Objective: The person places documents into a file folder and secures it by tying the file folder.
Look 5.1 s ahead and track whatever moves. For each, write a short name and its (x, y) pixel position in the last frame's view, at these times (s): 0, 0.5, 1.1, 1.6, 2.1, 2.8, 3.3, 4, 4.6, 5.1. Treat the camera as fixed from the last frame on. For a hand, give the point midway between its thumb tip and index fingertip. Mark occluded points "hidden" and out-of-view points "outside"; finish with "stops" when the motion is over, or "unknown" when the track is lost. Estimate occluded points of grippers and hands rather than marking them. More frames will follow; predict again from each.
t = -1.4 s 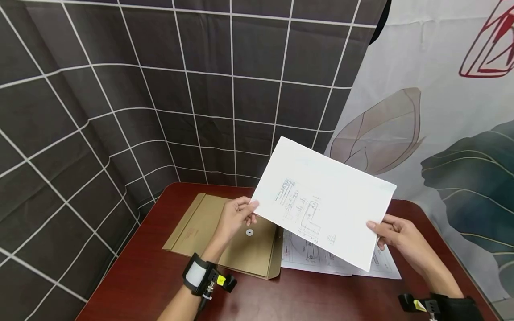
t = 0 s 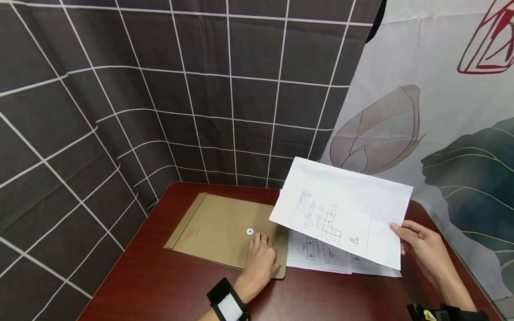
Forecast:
white sheet with technical drawing: (343, 211) (353, 216) (346, 231) (328, 241) (326, 244) (323, 245) (316, 240) (305, 234) (295, 230) (288, 227)
left hand: (280, 262) (282, 253) (280, 246) (278, 245) stops
right hand: (398, 226) (404, 232) (395, 246) (373, 254) (369, 258) (367, 256) (355, 246) (334, 237) (314, 231) (303, 227)

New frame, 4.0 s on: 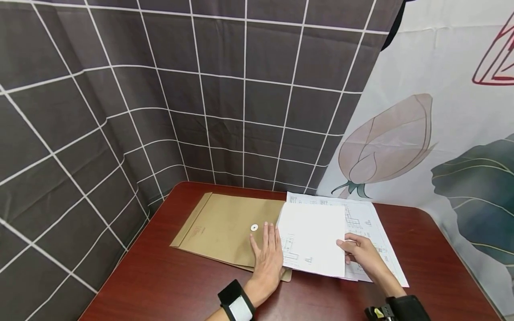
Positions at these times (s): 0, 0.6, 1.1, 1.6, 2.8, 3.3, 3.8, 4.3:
white sheet with technical drawing: (312, 239) (302, 234) (295, 231) (290, 229) (280, 220) hidden hidden hidden
right hand: (341, 242) (322, 236) (310, 232) (303, 232) (283, 233) (280, 233) (281, 233) (333, 236)

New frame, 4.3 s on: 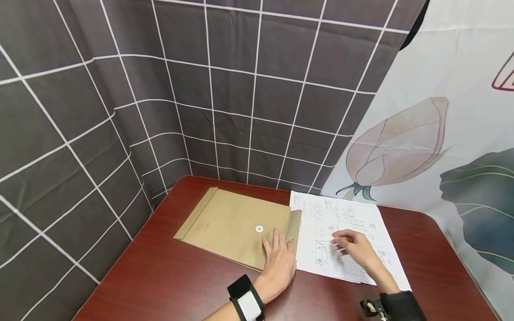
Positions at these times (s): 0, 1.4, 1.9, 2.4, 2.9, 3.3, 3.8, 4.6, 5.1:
white sheet with technical drawing: (356, 230) (355, 240) (358, 241) (360, 239) (365, 238) (375, 223) (365, 226) (359, 236) (394, 242)
left hand: (295, 253) (337, 264) (344, 265) (340, 255) (342, 254) (344, 245) (327, 220) (299, 220) (321, 239)
right hand: (338, 238) (402, 275) (401, 274) unknown

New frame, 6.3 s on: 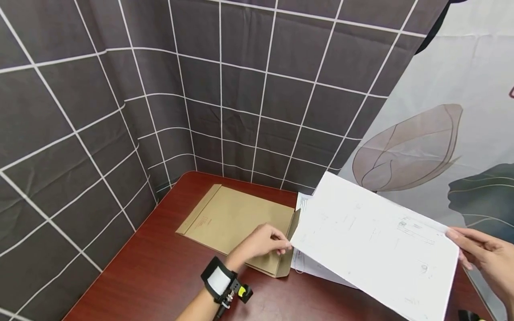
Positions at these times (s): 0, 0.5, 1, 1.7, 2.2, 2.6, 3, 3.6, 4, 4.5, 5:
white sheet with technical drawing: (377, 246) (379, 240) (374, 244) (347, 254) (339, 257) stops
left hand: (292, 248) (291, 262) (292, 250) (287, 242) (283, 238) stops
right hand: (455, 234) (459, 239) (449, 244) (406, 254) (389, 254) (385, 250) stops

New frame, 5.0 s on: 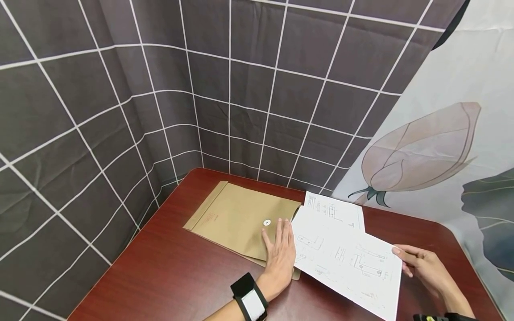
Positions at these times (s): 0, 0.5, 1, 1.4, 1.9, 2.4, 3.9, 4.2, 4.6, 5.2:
white sheet with technical drawing: (346, 259) (343, 255) (337, 250) (334, 247) (329, 245) (323, 243) (310, 239) (307, 239) (306, 239) (301, 236)
left hand: (290, 235) (291, 237) (291, 239) (291, 240) (291, 241) (292, 243) stops
right hand: (396, 249) (391, 239) (379, 231) (372, 226) (362, 222) (353, 217) (325, 211) (323, 213) (323, 231) (314, 226)

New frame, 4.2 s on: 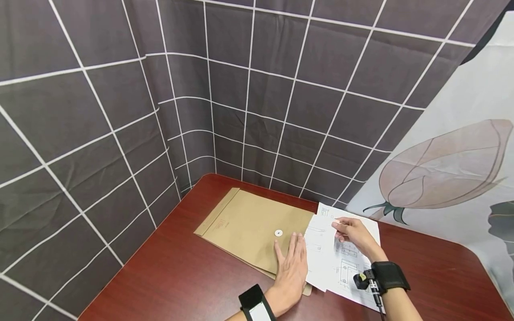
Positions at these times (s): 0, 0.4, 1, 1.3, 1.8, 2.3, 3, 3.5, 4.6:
white sheet with technical drawing: (320, 251) (319, 251) (314, 248) (311, 243) (306, 235) hidden hidden hidden hidden
brown paper file folder with string tie: (257, 235) (257, 234) (257, 234) (257, 234) (258, 234) (257, 234) (242, 227) stops
right hand: (337, 226) (337, 244) (327, 238) (320, 236) (309, 234) (306, 235) (377, 247) (396, 256) (379, 257)

